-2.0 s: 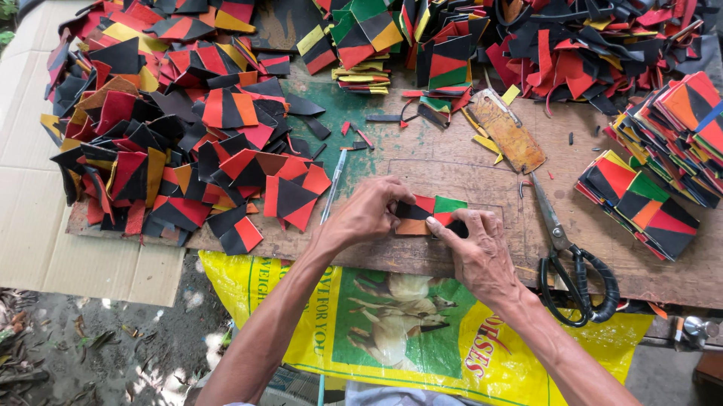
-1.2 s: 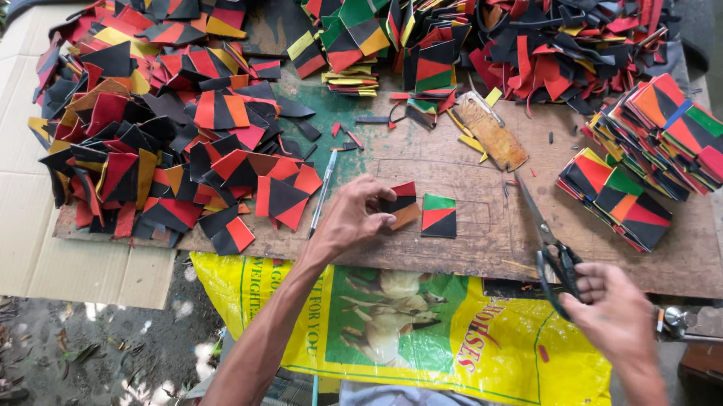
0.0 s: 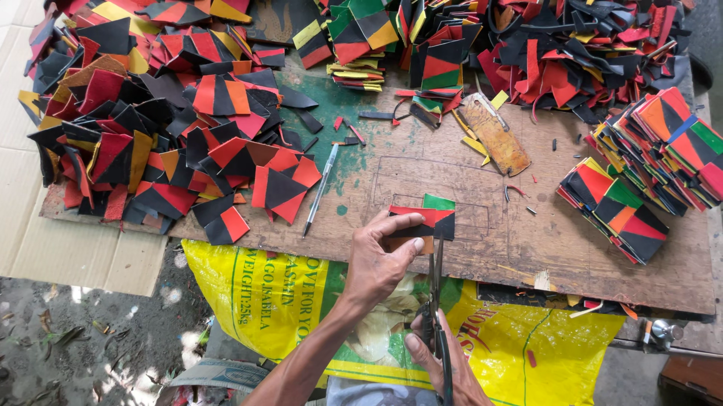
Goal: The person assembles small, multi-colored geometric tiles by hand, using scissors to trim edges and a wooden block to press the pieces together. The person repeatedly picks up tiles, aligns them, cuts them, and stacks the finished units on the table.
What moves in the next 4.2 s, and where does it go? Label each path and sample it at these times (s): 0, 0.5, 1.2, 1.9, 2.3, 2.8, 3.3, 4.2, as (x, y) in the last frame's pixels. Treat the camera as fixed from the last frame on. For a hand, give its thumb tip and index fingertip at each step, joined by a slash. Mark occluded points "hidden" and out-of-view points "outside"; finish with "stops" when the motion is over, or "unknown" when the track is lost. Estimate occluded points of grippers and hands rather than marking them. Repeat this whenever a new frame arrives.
black-handled scissors: (436, 316) (536, 250) (554, 232) (454, 305) (455, 300) stops
red, black and tan striped tile: (413, 228) (411, 209) (416, 208) (436, 212) (444, 219) (449, 222) stops
left hand: (419, 243)/(422, 219) (402, 212)/(410, 194) (408, 209)/(416, 192) (442, 226)/(438, 203) (448, 233)/(446, 209) (455, 236)/(454, 211) stops
right hand: (413, 339)/(419, 324) (522, 295)/(551, 272) (532, 271)/(569, 256) (431, 331)/(435, 320) (425, 316)/(438, 314) (442, 314)/(442, 323) (445, 318)/(443, 326) (443, 317)/(444, 330)

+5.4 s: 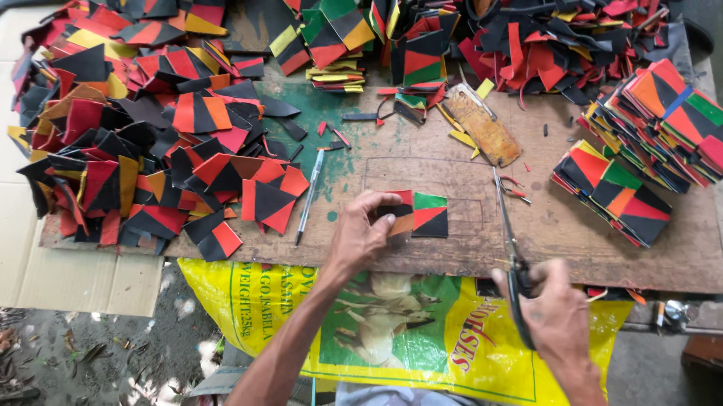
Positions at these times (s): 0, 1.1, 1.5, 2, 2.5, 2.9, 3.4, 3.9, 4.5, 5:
black-handled scissors: (514, 257) (525, 233) stops
green, red and black tile: (430, 215) (428, 201) (430, 200) (432, 205) (430, 210) (429, 209) (428, 215) stops
left hand: (393, 219)/(399, 201) (390, 221)/(396, 197) (391, 218)/(398, 201) (394, 174)/(399, 157) (397, 237)/(406, 213) (399, 237)/(409, 215) (375, 204)/(369, 180) (377, 223)/(362, 242) (365, 223)/(356, 245) (360, 224)/(350, 247)
right hand: (500, 277)/(537, 280) (423, 236)/(427, 203) (427, 236)/(416, 206) (431, 236)/(413, 213) (438, 238)/(425, 208) (439, 235)/(425, 206) (505, 245)/(499, 225) (515, 202)/(511, 190) (503, 168)/(499, 149) (410, 115)/(406, 104)

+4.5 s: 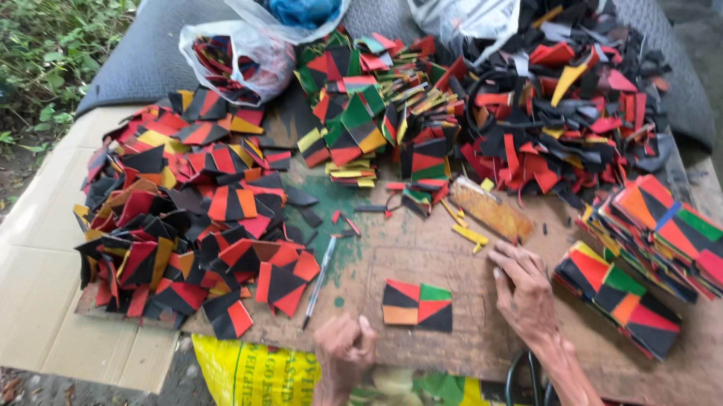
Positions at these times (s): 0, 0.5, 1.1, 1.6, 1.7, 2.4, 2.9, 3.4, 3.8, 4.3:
long black tile with crimson wedge: (256, 226) (256, 226) (258, 219) (259, 214) (268, 229) (284, 221) (281, 256) (274, 255) (289, 271) (312, 291)
red, black and orange fan-striped tile: (233, 204) (233, 204) (235, 207) (277, 186) (285, 202) (317, 191) (334, 223) (305, 215) stops
left hand: (364, 319)/(355, 343) (361, 318)/(349, 343) (363, 315)/(353, 337) (362, 317)/(354, 336) (361, 318)/(353, 338) (359, 322)/(349, 339) (273, 266)/(287, 262) (261, 271)/(269, 262) (245, 275)/(291, 268) (279, 270)/(308, 278)
right hand: (501, 269)/(495, 252) (409, 219)/(405, 209) (236, 220)/(251, 192) (273, 203)/(274, 175) (287, 210)/(284, 187) (304, 189)/(309, 179) (332, 219)/(335, 210) (311, 245)/(313, 221) (317, 264)/(326, 251) (338, 271)/(335, 261)

